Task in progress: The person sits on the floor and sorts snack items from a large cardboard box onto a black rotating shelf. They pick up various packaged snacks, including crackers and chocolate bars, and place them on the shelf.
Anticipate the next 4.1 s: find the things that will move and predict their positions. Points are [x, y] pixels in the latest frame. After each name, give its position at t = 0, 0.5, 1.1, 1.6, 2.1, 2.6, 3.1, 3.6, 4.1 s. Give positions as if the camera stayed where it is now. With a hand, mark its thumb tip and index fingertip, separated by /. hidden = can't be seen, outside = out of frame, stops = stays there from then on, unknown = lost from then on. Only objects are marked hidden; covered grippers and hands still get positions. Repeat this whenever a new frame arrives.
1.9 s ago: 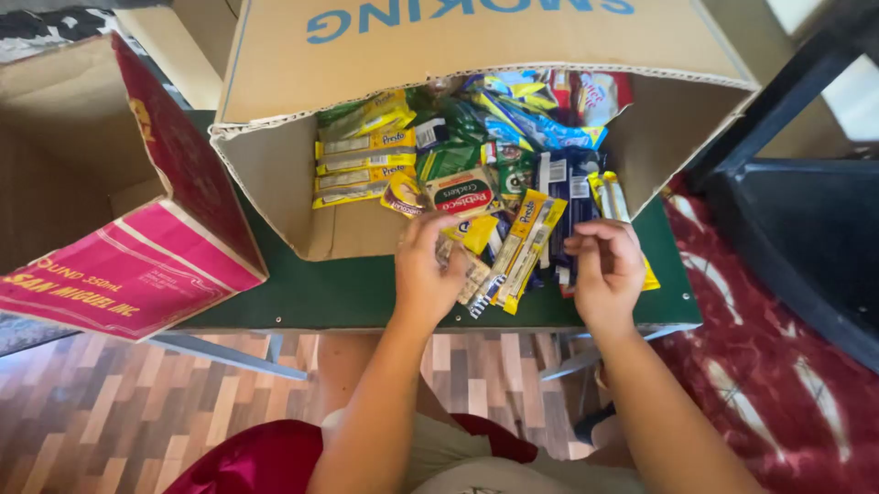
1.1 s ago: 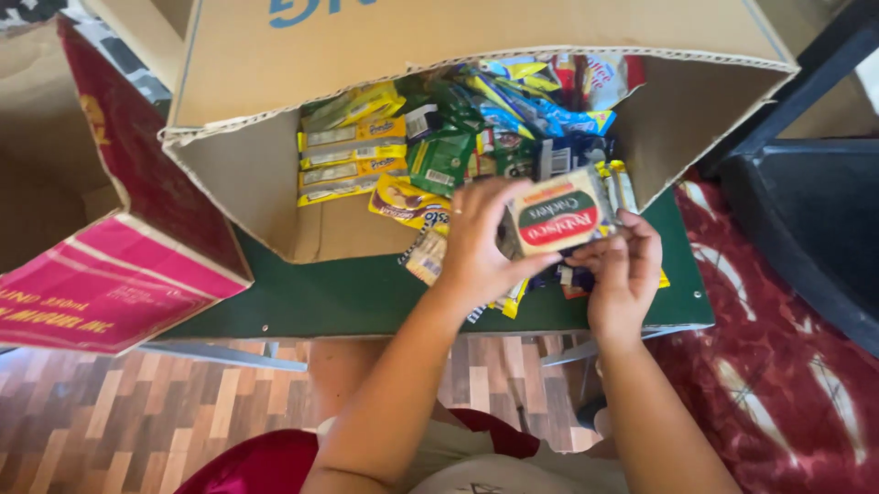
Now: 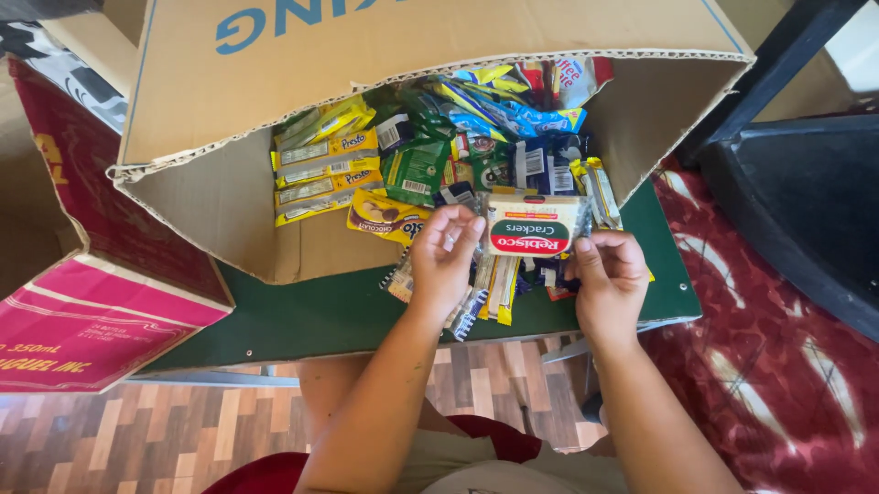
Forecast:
Rebisco crackers pack: [532, 226] [529, 230] [527, 237] [535, 253] [540, 257] [542, 257] [541, 253] [506, 226] [533, 242]
left hand: [479, 223]/[474, 220] [478, 225]/[475, 208] [475, 222]/[478, 217] [490, 232]/[489, 218] [491, 231]/[490, 226] [494, 232]/[494, 226] [515, 255]/[513, 234] [510, 262]/[501, 213] [499, 236]/[496, 220]
right hand: [582, 242]/[588, 242] [578, 246]/[584, 245] [581, 241]/[581, 243] [588, 241]/[588, 233] [596, 241]/[598, 238] [599, 240]/[602, 239] [605, 241]/[608, 239] [562, 255]/[567, 239] [571, 252]/[573, 247]

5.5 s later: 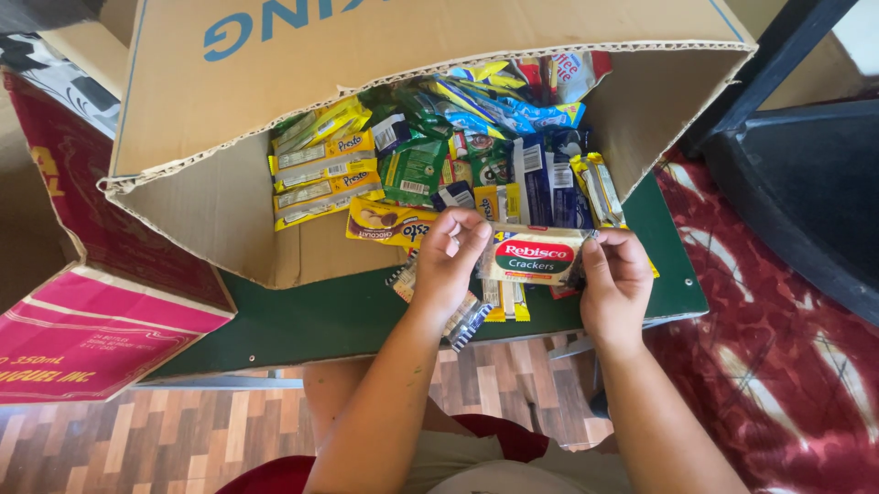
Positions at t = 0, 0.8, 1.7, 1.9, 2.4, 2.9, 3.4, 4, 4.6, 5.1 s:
Rebisco crackers pack: [534, 257] [536, 260] [520, 237] [525, 239] [534, 241] [800, 273] outside hidden hidden hidden
left hand: [485, 230]/[482, 228] [495, 233]/[499, 224] [461, 216]/[468, 209] [465, 222]/[470, 211] [478, 220]/[480, 210] [712, 247]/[722, 222] outside unknown
right hand: [592, 244]/[594, 240] [590, 242]/[592, 236] [574, 246]/[572, 243] [582, 246]/[578, 253] [596, 245]/[588, 249] outside unknown

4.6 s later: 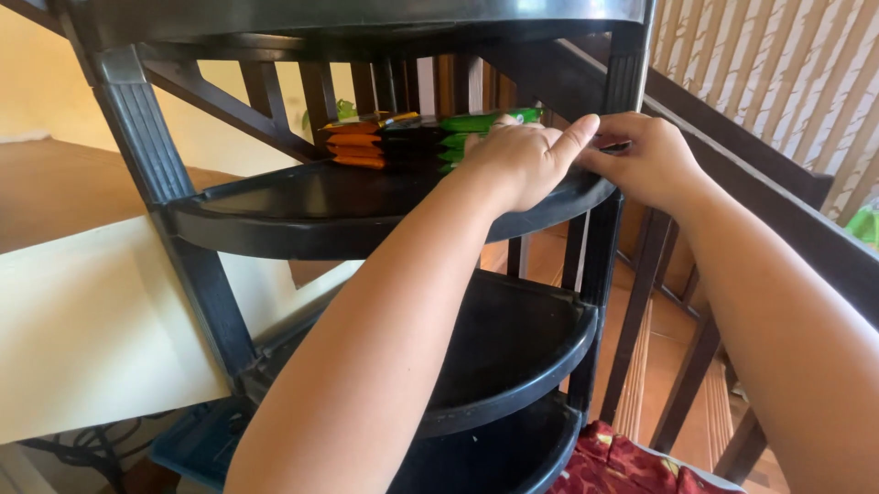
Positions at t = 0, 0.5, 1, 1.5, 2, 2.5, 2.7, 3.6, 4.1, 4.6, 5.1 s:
Rebisco crackers pack: [593, 143] [592, 146] [591, 150] [567, 166] [560, 235] hidden hidden hidden hidden hidden hidden
left hand: [590, 120]/[557, 172] [591, 128]/[549, 166] [596, 120]/[552, 159] [542, 157]/[526, 153] [378, 255]/[378, 222] outside outside outside outside outside outside
right hand: [579, 155]/[585, 131] [604, 122]/[582, 134] [619, 117]/[587, 120] [600, 146]/[567, 135] [461, 288]/[433, 244] outside outside outside outside outside outside

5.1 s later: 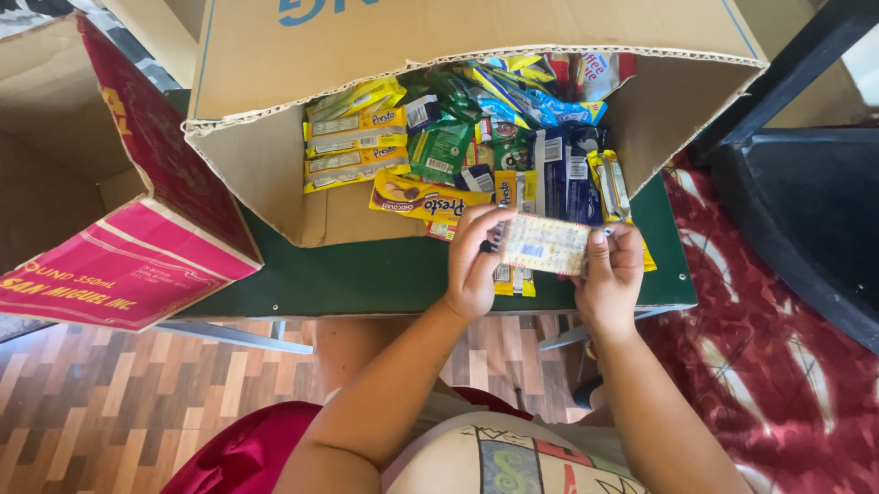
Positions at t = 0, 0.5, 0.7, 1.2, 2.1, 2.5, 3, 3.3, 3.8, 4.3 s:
SkyFlakes crackers pack: [545, 246] [552, 225] [554, 237] [549, 244] [547, 247] [541, 246] [509, 229] [525, 239] [534, 255] [539, 261]
left hand: [494, 252]/[509, 212] [511, 228]/[503, 216] [513, 229]/[500, 231] [510, 232]/[499, 244] [501, 226]/[496, 239] [495, 223]/[489, 227] [505, 229]/[469, 178] [520, 241]/[494, 187] [532, 258]/[525, 207] [533, 265]/[537, 219]
right hand: [599, 234]/[599, 233] [597, 254]/[594, 231] [597, 241]/[589, 249] [590, 238]/[581, 234] [601, 239]/[580, 241] [594, 240]/[571, 245] [533, 274]/[533, 256] [543, 260]/[540, 247] [584, 245]/[574, 237] [589, 240]/[584, 241]

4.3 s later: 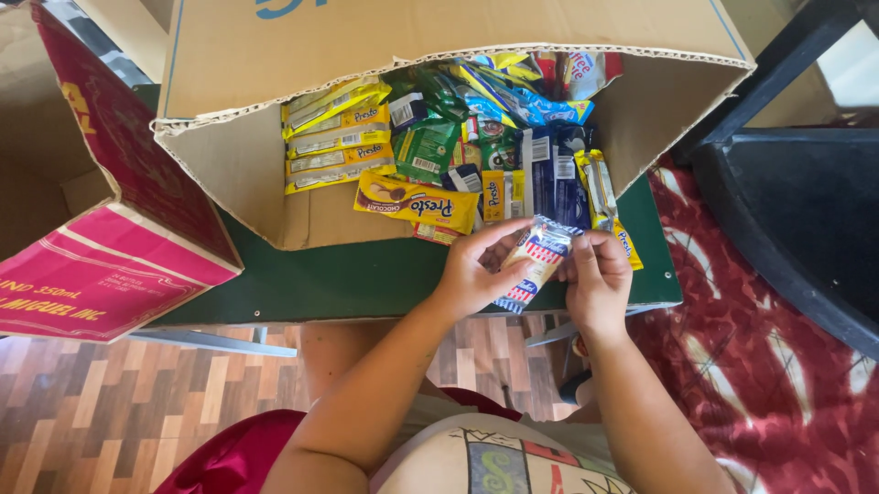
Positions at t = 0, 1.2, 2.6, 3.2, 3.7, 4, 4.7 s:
SkyFlakes crackers pack: [534, 263] [536, 274] [758, 304] outside hidden hidden hidden
left hand: [528, 267]/[532, 221] [530, 269]/[530, 218] [737, 283]/[737, 254] outside unknown
right hand: [582, 242]/[578, 243] [568, 248]/[564, 229] [780, 357]/[811, 344] outside unknown

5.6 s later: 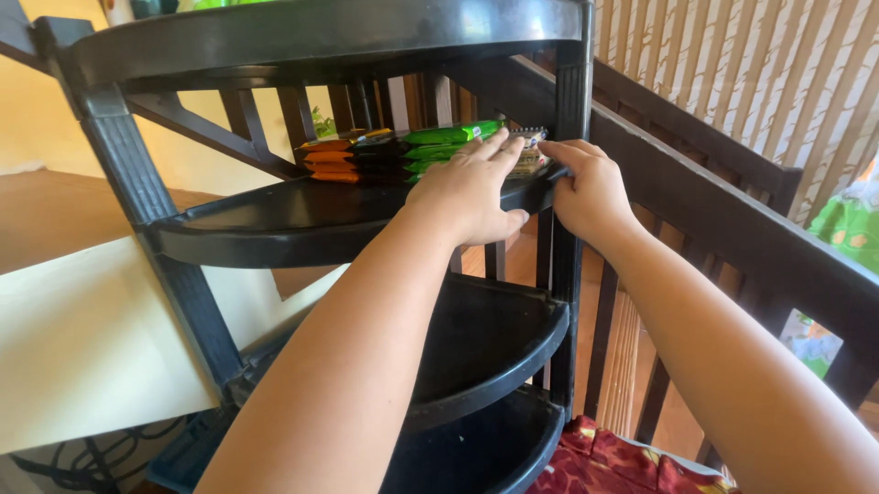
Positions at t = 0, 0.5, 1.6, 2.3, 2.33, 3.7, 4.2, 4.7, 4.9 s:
SkyFlakes crackers pack: [527, 143] [515, 161] hidden hidden hidden hidden hidden hidden hidden
left hand: [515, 222]/[516, 133] [483, 221]/[499, 151] outside outside outside outside outside outside outside
right hand: [571, 180]/[541, 145] [536, 181]/[515, 148] outside outside outside outside outside outside outside

